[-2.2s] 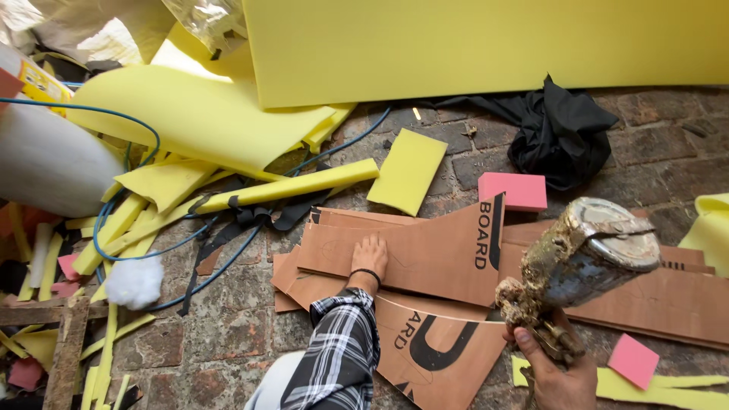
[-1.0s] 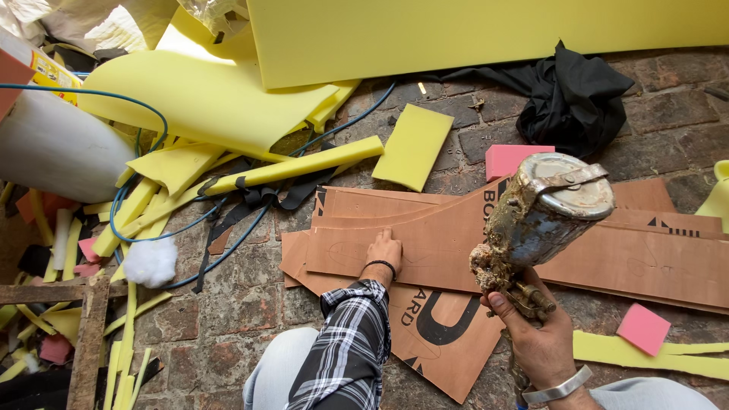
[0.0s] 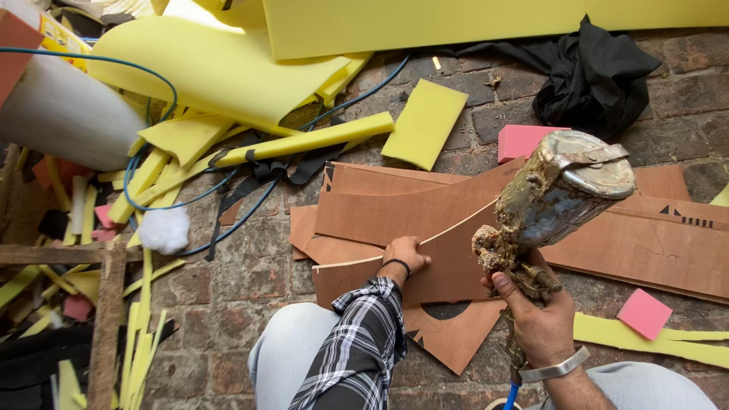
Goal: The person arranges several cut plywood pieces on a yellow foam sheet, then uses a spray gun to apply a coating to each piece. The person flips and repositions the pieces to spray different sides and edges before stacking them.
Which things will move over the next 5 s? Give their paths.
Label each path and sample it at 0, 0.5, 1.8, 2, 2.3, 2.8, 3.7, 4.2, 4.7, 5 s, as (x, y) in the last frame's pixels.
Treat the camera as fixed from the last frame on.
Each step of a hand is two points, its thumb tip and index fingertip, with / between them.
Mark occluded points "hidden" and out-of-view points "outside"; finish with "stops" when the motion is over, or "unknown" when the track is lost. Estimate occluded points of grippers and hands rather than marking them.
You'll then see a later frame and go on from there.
metal spray gun with cup: (533, 214) outside hidden outside outside outside hidden hidden hidden hidden
curved plywood piece marked BOARD: (439, 271) (165, 363) outside stops
left hand: (429, 266)/(418, 248) (140, 293)/(110, 311) outside outside outside outside outside unknown
right hand: (500, 277)/(514, 246) outside unknown

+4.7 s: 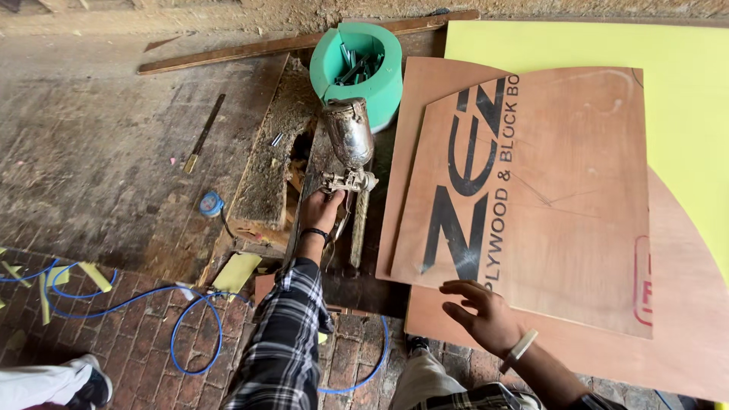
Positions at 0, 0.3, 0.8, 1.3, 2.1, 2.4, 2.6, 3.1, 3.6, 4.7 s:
blue air hose: (370, 374) (352, 357) (341, 352) (280, 271) stops
left hand: (341, 194)/(333, 204) (345, 187)/(337, 196) (344, 186)/(328, 177) (419, 194)/(402, 177) outside outside outside outside outside outside
right hand: (445, 304)/(442, 287) (438, 302)/(437, 287) (446, 296)/(447, 285) (655, 387)/(654, 378) outside outside outside outside outside outside

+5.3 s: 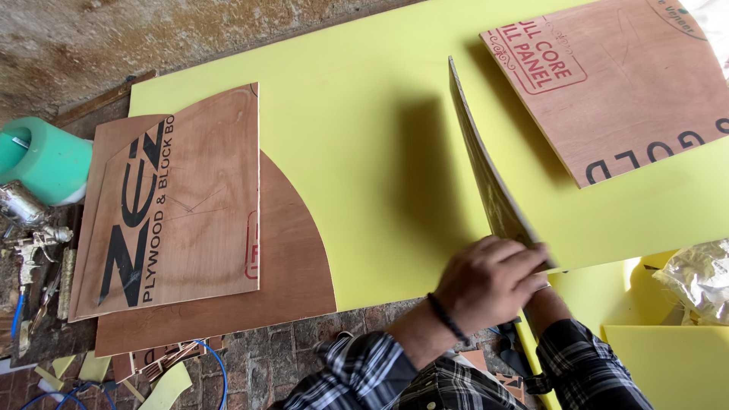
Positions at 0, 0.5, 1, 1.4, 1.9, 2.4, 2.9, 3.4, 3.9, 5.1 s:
curved plywood piece marked BOARD: (490, 188) (542, 192) (607, 156) stops
left hand: (548, 283)/(546, 253) (488, 303)/(484, 264) (546, 371)/(548, 350) outside (515, 408)/(513, 395) (504, 397)/(496, 393) outside outside outside (488, 384)/(486, 379)
right hand: (513, 235)/(497, 234) (563, 272)/(531, 267) (566, 388)/(554, 380) outside outside outside outside outside outside outside

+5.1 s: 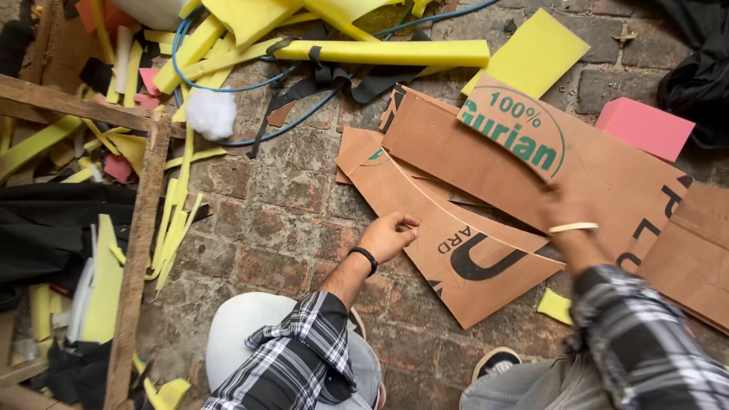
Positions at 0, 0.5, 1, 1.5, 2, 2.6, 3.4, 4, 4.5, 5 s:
curved plywood piece marked ARD with large black letter: (456, 253) (471, 246) (456, 237) (444, 274) (423, 287) (423, 287) hidden hidden hidden hidden
curved plywood piece marked PL with stripes: (478, 216) (478, 216) (478, 216) (449, 195) (463, 210) outside outside outside outside outside
left hand: (418, 233)/(416, 228) (433, 203)/(429, 192) (412, 203)/(422, 189) (407, 238)/(422, 225) (417, 204)/(422, 175) outside (42, 395)/(54, 375) (52, 378)/(65, 365) outside outside
right hand: (542, 209)/(546, 192) (427, 268)/(451, 216) (432, 227)/(424, 206) (460, 232)/(480, 195) (467, 207)/(467, 200) outside outside/(3, 251) outside outside/(21, 408) outside

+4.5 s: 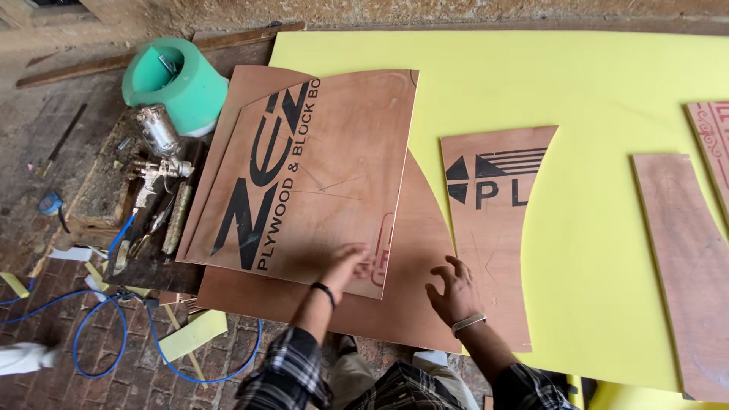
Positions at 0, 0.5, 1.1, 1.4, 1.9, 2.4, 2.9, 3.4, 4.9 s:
metal spray gun with cup: (160, 154) (180, 143) (151, 122) (194, 102) (551, 162) (652, 148) (614, 289) (633, 249) (119, 112)
blue air hose: (245, 362) (129, 226) (114, 274) (14, 223) (412, 311) (497, 320) (472, 389) (473, 384) (146, 234)
left hand: (365, 251)/(369, 247) (215, 203)/(194, 198) (209, 184)/(204, 186) (289, 196)/(286, 193) (454, 337)/(448, 334) (471, 330)/(465, 334) (448, 382)/(449, 366) (439, 370)/(440, 351) (226, 211)/(212, 187)
right hand: (429, 286)/(434, 271) (284, 250)/(280, 240) (254, 237)/(259, 229) (283, 193)/(322, 166) (524, 211)/(534, 206) (579, 186)/(600, 173) (554, 330)/(570, 309) (561, 279)/(584, 258) (211, 190)/(222, 156)

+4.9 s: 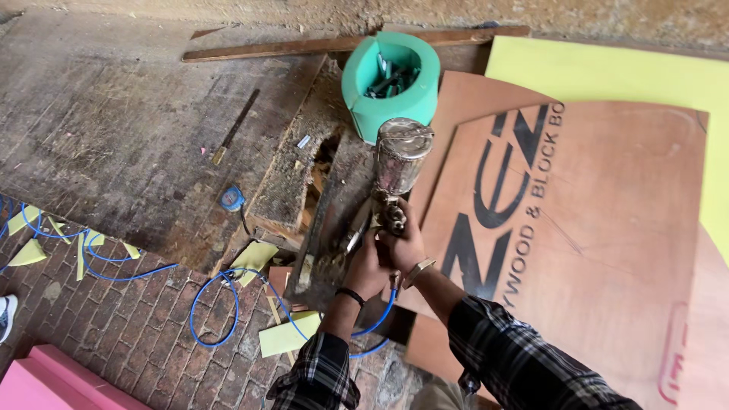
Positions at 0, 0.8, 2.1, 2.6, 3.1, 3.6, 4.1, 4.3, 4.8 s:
metal spray gun with cup: (396, 180) (365, 137) (506, 221) stops
large plywood panel marked ZEZ: (569, 233) (569, 233) (569, 233) (569, 233) (603, 262) (616, 253) (706, 275) stops
blue air hose: (376, 322) (271, 278) outside stops
left hand: (395, 262)/(380, 228) (354, 191)/(338, 190) outside outside (629, 371)/(636, 357) (603, 336)/(613, 307) (679, 402)/(683, 364) (680, 407)/(683, 368) (665, 406)/(671, 360)
right hand: (379, 232)/(397, 196) (556, 244)/(554, 240) outside outside outside outside outside outside outside

